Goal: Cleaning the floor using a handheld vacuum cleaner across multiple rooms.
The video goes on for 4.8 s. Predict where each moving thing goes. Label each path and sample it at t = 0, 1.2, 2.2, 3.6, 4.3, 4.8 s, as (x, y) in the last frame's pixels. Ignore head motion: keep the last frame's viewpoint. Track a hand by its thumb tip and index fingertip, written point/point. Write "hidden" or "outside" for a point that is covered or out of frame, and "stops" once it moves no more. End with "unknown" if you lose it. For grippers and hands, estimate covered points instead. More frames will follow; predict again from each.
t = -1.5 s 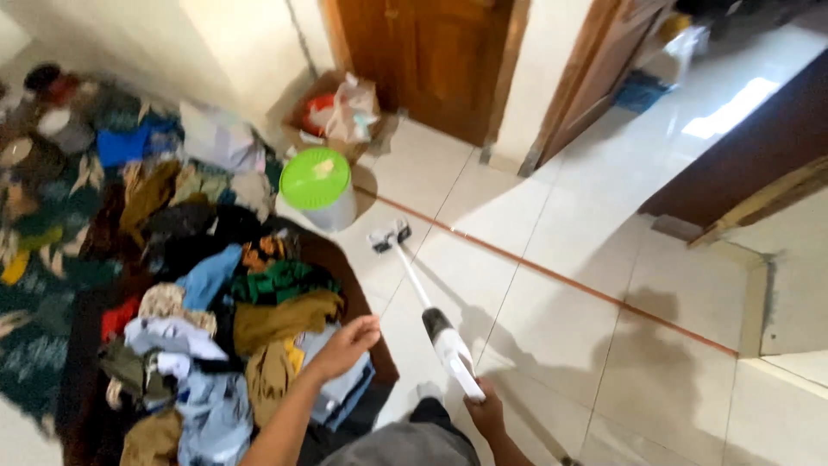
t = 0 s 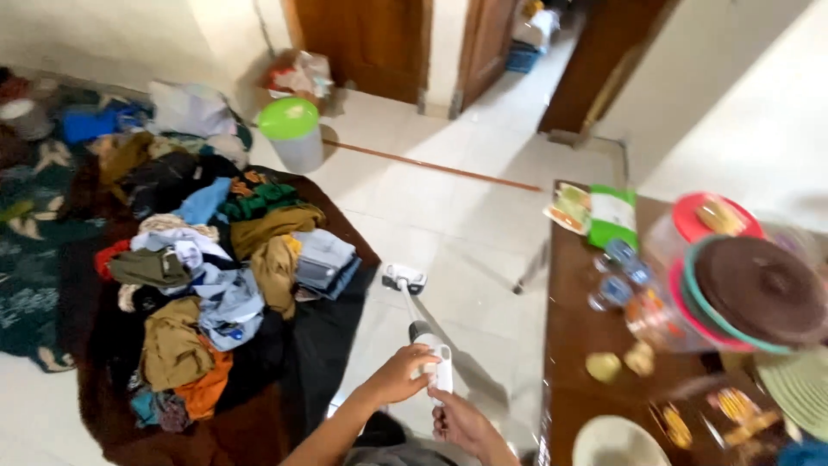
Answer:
white stick vacuum cleaner: (422, 335) outside outside outside outside outside
left hand: (430, 378)/(438, 360) outside outside outside outside outside
right hand: (434, 392)/(436, 402) outside outside outside outside outside

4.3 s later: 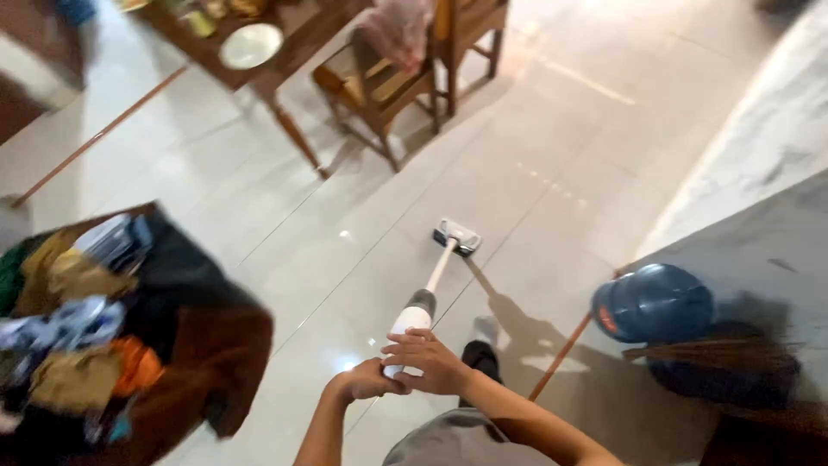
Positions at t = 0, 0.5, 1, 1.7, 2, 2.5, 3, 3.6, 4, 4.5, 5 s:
white stick vacuum cleaner: (420, 307) (433, 221) (439, 145) (514, 25) outside outside outside outside outside outside outside
left hand: (405, 393)/(400, 387) (406, 277)/(401, 273) (406, 184)/(404, 187) (487, 57)/(482, 64) (522, 12)/(519, 21) outside outside outside outside outside outside
right hand: (398, 378)/(386, 364) (554, 242)/(549, 228) (512, 144)/(507, 139) (566, 58)/(562, 59) (604, 16)/(601, 18) outside outside outside outside outside outside

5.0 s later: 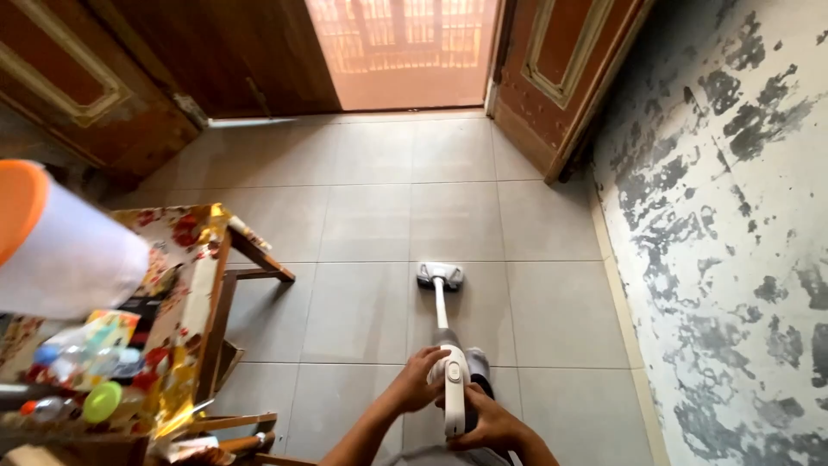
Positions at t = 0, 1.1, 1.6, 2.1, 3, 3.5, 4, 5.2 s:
white stick vacuum cleaner: (446, 343) (424, 111) (372, 40) outside outside outside outside outside
left hand: (448, 381)/(449, 352) (438, 121)/(419, 124) (386, 58)/(377, 53) outside outside outside outside outside
right hand: (453, 444)/(442, 398) (421, 169)/(424, 130) (366, 82)/(377, 45) outside outside outside outside outside

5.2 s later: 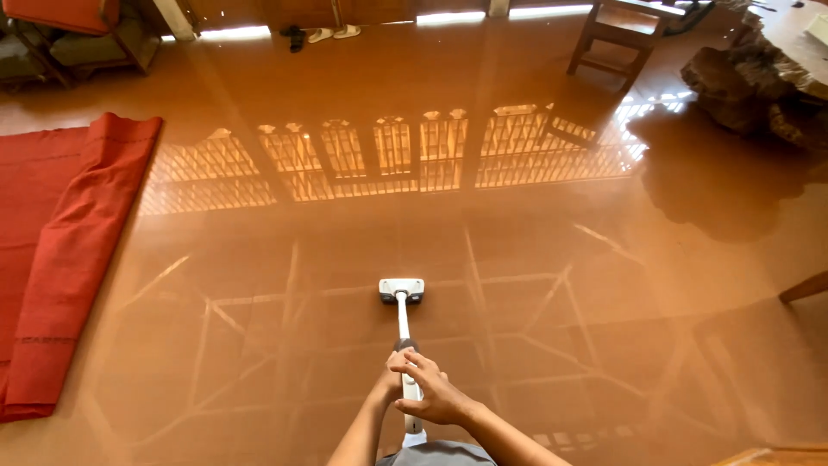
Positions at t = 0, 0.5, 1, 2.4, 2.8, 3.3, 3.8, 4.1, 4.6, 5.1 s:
white stick vacuum cleaner: (406, 347) (416, 330) (393, 336) (363, 305) (329, 294) (273, 238) (205, 233) (201, 243) (233, 275) (281, 238)
left hand: (423, 366)/(421, 361) (445, 345)/(444, 335) (418, 337)/(418, 329) (380, 304)/(375, 296) (324, 326)/(319, 321) (310, 310)/(308, 330) (353, 283)/(360, 305) (403, 279)/(407, 295) (409, 288)/(410, 306) (364, 245)/(369, 264)
right hand: (399, 409)/(393, 370) (433, 375)/(446, 338) (425, 359)/(424, 329) (386, 295)/(357, 301) (323, 325)/(321, 337) (267, 237)/(267, 249) (146, 205)/(143, 219) (161, 206)/(147, 225) (224, 258)/(208, 283) (275, 206)/(264, 224)

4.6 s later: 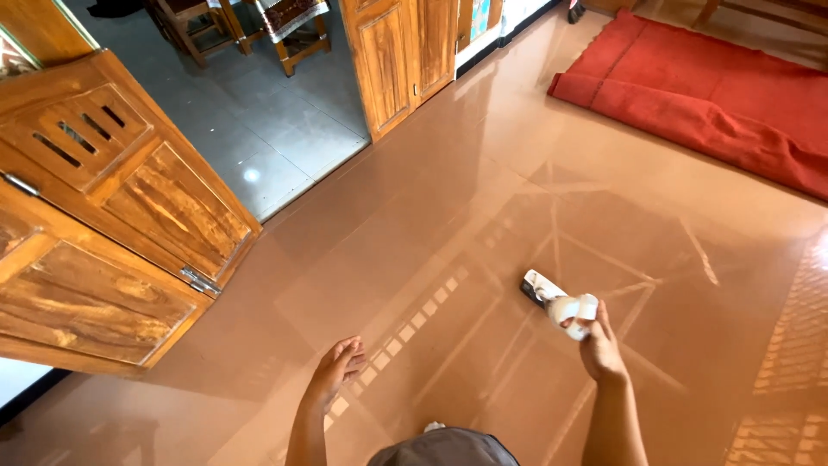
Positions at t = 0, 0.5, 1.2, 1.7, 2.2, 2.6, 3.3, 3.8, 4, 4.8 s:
white stick vacuum cleaner: (561, 309) (547, 380) outside (497, 306) (497, 205) (485, 186) (454, 184) (401, 192) (370, 202) (339, 177)
left hand: (352, 341)/(359, 340) (423, 387)/(419, 379) outside/(496, 453) (410, 353)/(409, 348) (341, 284)/(344, 280) (339, 261)/(342, 263) (378, 221)/(374, 225) (314, 236)/(317, 237) (276, 230)/(279, 230) (240, 150)/(249, 157)
right hand: (581, 317)/(582, 293) (591, 429)/(591, 400) outside (520, 343)/(499, 316) (530, 227)/(528, 219) (516, 206)/(510, 193) (489, 207)/(480, 196) (427, 211)/(431, 216) (394, 221)/(400, 227) (367, 178)/(378, 184)

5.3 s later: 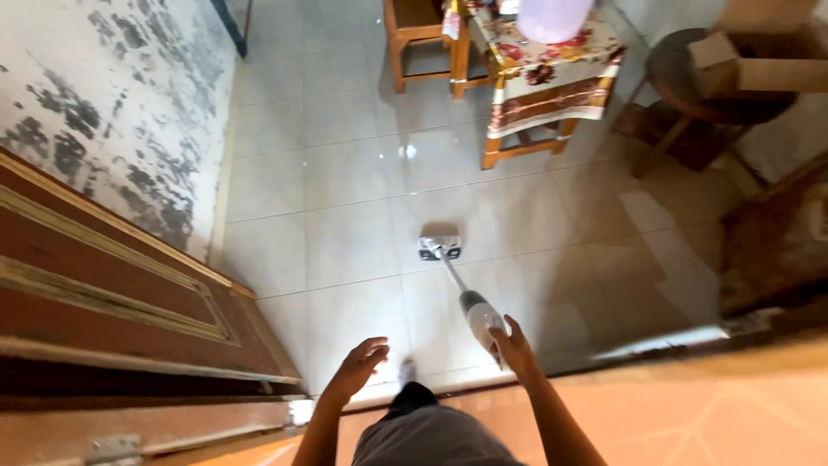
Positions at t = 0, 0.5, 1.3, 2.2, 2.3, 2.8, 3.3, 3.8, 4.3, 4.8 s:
white stick vacuum cleaner: (474, 306) (436, 232) (428, 125) (388, 48) (390, 39) (402, 22) (390, 60) (358, 63) (358, 111) (352, 115)
left hand: (385, 349)/(386, 341) (364, 236)/(372, 235) (384, 133)/(385, 141) (379, 76)/(381, 66) (380, 65)/(381, 57) (392, 32)/(389, 40) (370, 75)/(373, 86) (332, 74)/(340, 84) (343, 134)/(362, 122) (347, 151)/(368, 133)
right hand: (492, 329)/(506, 316) (447, 253)/(455, 248) (437, 136)/(443, 136) (390, 66)/(389, 70) (387, 53)/(386, 57) (400, 39)/(400, 44) (387, 77)/(393, 80) (365, 84)/(360, 91) (351, 128)/(366, 135) (342, 126)/(354, 118)

